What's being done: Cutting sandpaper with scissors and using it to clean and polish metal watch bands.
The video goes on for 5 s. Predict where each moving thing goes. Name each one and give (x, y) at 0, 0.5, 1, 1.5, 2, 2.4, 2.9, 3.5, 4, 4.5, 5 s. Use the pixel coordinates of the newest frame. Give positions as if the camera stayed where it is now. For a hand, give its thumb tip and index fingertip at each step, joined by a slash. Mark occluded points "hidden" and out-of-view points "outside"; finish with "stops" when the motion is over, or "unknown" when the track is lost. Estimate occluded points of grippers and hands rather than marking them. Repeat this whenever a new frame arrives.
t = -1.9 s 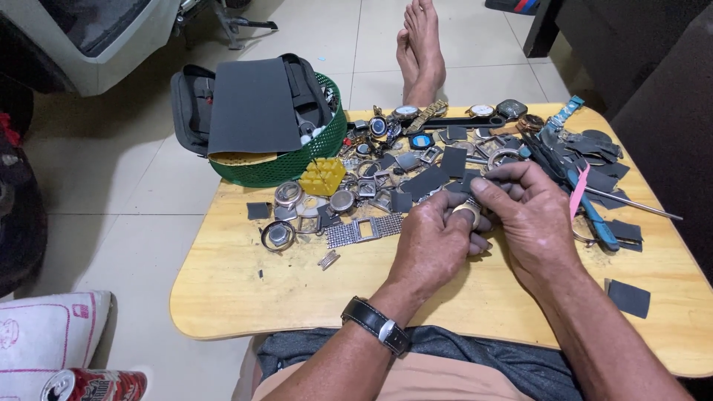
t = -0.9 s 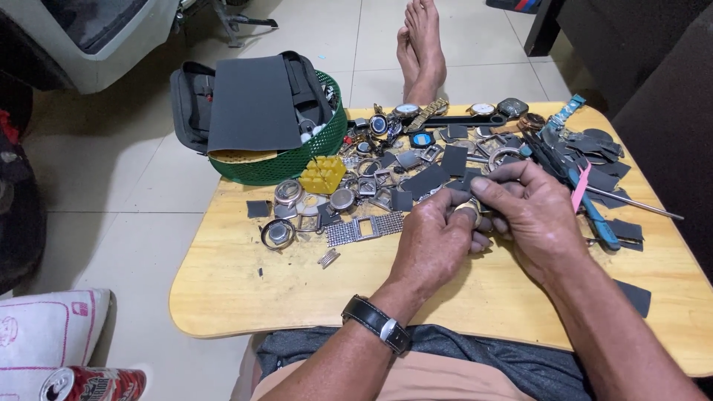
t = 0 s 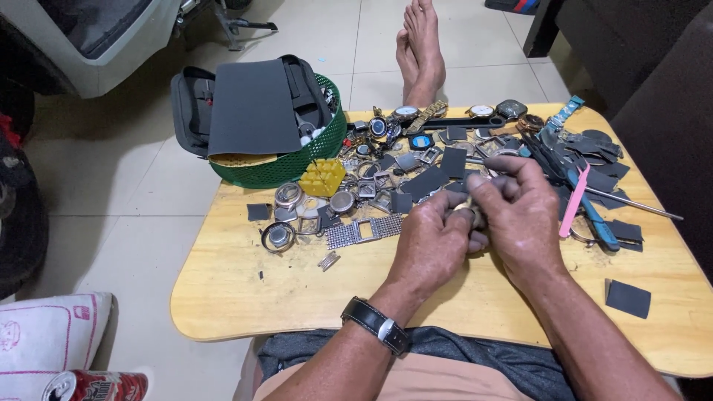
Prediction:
metal watch case with link band: (468, 207) (476, 207) (462, 207) (464, 207) (481, 215) (474, 212) (469, 206) (466, 205) (462, 203) (462, 206) (471, 202)
small folded sandpaper piece: (474, 189) (480, 186) (468, 195) (470, 193) (483, 190) (473, 192) (473, 180) (473, 179) (461, 184) (458, 187) (472, 179)
right hand: (475, 177)/(492, 159) (487, 173)/(499, 159) (460, 186)/(478, 163) (466, 185)/(481, 160) (487, 185)/(494, 176) (474, 189)/(483, 168) (475, 167)/(485, 160) (476, 168)/(485, 159) (464, 174)/(480, 161) (463, 175)/(480, 159) (477, 168)/(487, 158)

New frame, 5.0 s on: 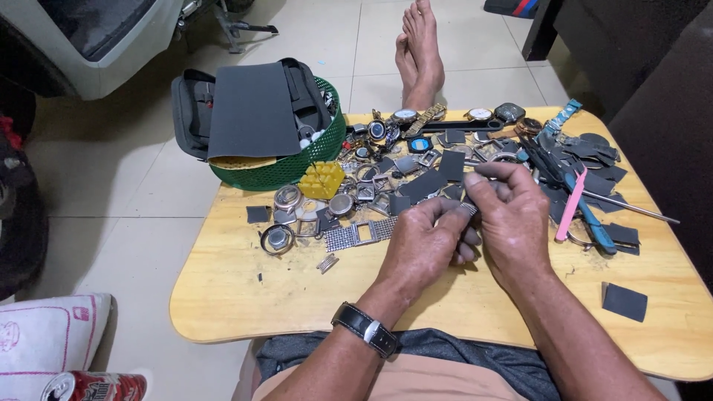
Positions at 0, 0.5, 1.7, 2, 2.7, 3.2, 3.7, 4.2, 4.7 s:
metal watch case with link band: (467, 209) (448, 211) (463, 213) (460, 212) (470, 216) (460, 210) (445, 218) (443, 225) (444, 224)
small folded sandpaper piece: (468, 186) (452, 191) (462, 190) (461, 189) (467, 185) (458, 198) (450, 186) (444, 195) (445, 194)
left hand: (459, 219)/(472, 217) (441, 213)/(457, 194) (456, 226)/(478, 222) (450, 225)/(472, 216) (455, 230)/(478, 222) (462, 219)/(473, 217) (448, 215)/(461, 197) (448, 223)/(464, 198) (445, 224)/(457, 195)
right hand: (473, 176)/(483, 165) (452, 183)/(466, 167) (472, 179)/(484, 170) (470, 177)/(482, 169) (475, 174)/(481, 166) (461, 182)/(463, 170) (450, 188)/(464, 167) stops

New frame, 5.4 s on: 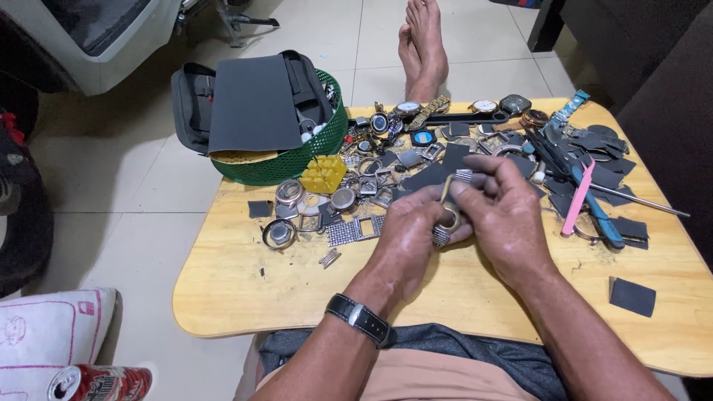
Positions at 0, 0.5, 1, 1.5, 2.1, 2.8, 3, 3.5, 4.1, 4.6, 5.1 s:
metal watch case with link band: (448, 218) (467, 203) (465, 200) (458, 202) (459, 205) (461, 205) (459, 204) (459, 202) (458, 205) (463, 203) (458, 206)
small folded sandpaper piece: (451, 188) (467, 175) (466, 180) (458, 192) (459, 196) (464, 185) (464, 187) (463, 191) (459, 193) (472, 186) (461, 193)
left hand: (448, 217)/(465, 195) (463, 214)/(475, 197) (457, 208)/(469, 200) (454, 211)/(473, 214) (451, 207)/(469, 207) (450, 215)/(468, 206) (450, 210)/(466, 205) (448, 207)/(462, 202) (446, 207)/(461, 201) (448, 211)/(466, 205) (442, 211)/(461, 203)
right hand: (462, 182)/(470, 162) (479, 172)/(483, 158) (470, 172)/(476, 157) (451, 185)/(467, 158) (453, 187)/(472, 157) (464, 176)/(477, 157) (465, 174)/(475, 160) (465, 182)/(476, 157) (456, 183)/(471, 159) (473, 173)/(485, 159) (463, 181)/(479, 158)

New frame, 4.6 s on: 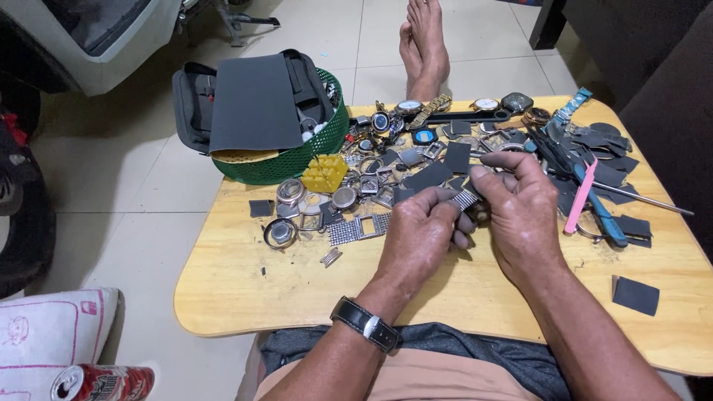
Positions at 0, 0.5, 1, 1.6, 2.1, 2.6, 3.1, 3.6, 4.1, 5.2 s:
small folded sandpaper piece: (472, 184) (461, 190) (462, 186) (462, 185) (455, 190) (467, 183) (455, 191) (466, 183) (452, 189) (471, 181)
right hand: (473, 170)/(485, 157) (463, 178)/(479, 155) (461, 175)/(465, 163) (468, 173)/(479, 162) (452, 179)/(476, 155) (470, 169)/(479, 159) (450, 183)/(472, 153) (468, 170)/(479, 163) (450, 180)/(467, 169) (473, 167)/(490, 156)

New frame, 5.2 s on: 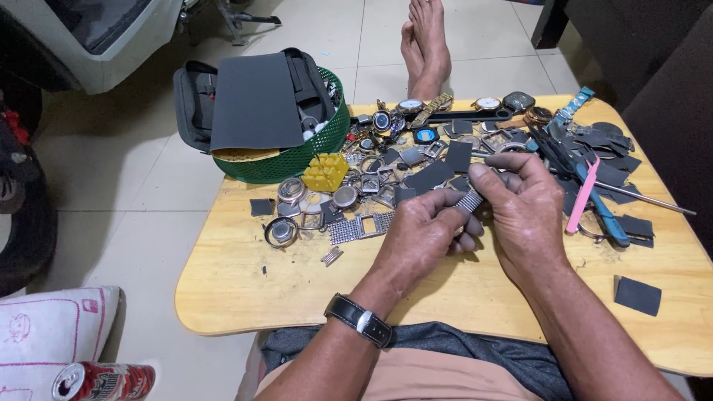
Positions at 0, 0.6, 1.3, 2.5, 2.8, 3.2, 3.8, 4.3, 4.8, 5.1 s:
small folded sandpaper piece: (474, 180) (470, 181) (480, 178) (468, 183) (466, 182) (462, 183) (460, 182) (460, 180) (455, 188) (454, 187)
left hand: (461, 215)/(475, 205) (457, 215)/(472, 207) (460, 219)/(476, 206) (455, 210)/(472, 205) (457, 211)/(473, 204) (453, 216)/(471, 208) (456, 210)/(465, 194) stops
right hand: (476, 166)/(492, 155) (470, 170)/(478, 156) (483, 166)/(493, 156) (469, 171)/(480, 164) (472, 169)/(481, 160) (471, 168)/(482, 158) (469, 171)/(480, 163) (471, 168)/(478, 164) (465, 178)/(479, 159) (456, 179)/(481, 160)

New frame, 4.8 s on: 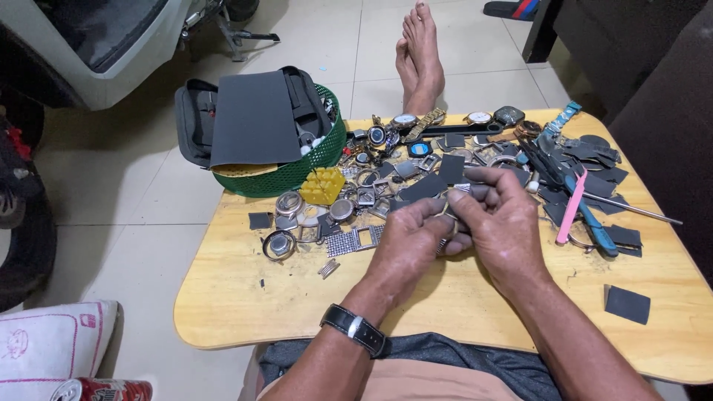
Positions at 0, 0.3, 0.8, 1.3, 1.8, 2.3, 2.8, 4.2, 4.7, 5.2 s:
metal watch case with link band: (450, 216) (450, 217) (466, 213) (464, 217) (463, 214) (455, 202) (461, 214) (454, 209) (458, 213) (462, 214)
small folded sandpaper piece: (450, 202) (449, 202) (469, 192) (463, 201) (462, 205) (470, 208) (460, 203) (454, 200) (458, 199) (461, 198)
left hand: (450, 222)/(459, 208) (448, 225)/(460, 212) (457, 222)/(467, 218) (464, 227)/(470, 230) (457, 224)/(471, 232) (448, 219)/(463, 226) (454, 218)/(469, 226) (451, 221)/(469, 225) (458, 227)/(473, 234) (456, 223)/(473, 230)
right hand: (460, 192)/(473, 174) (450, 194)/(474, 174) (473, 182)/(481, 173) (463, 189)/(475, 172) (459, 193)/(471, 176) (469, 189)/(472, 176) (458, 191)/(474, 171) (450, 194)/(476, 174) (462, 186)/(485, 173) (463, 187)/(486, 175)

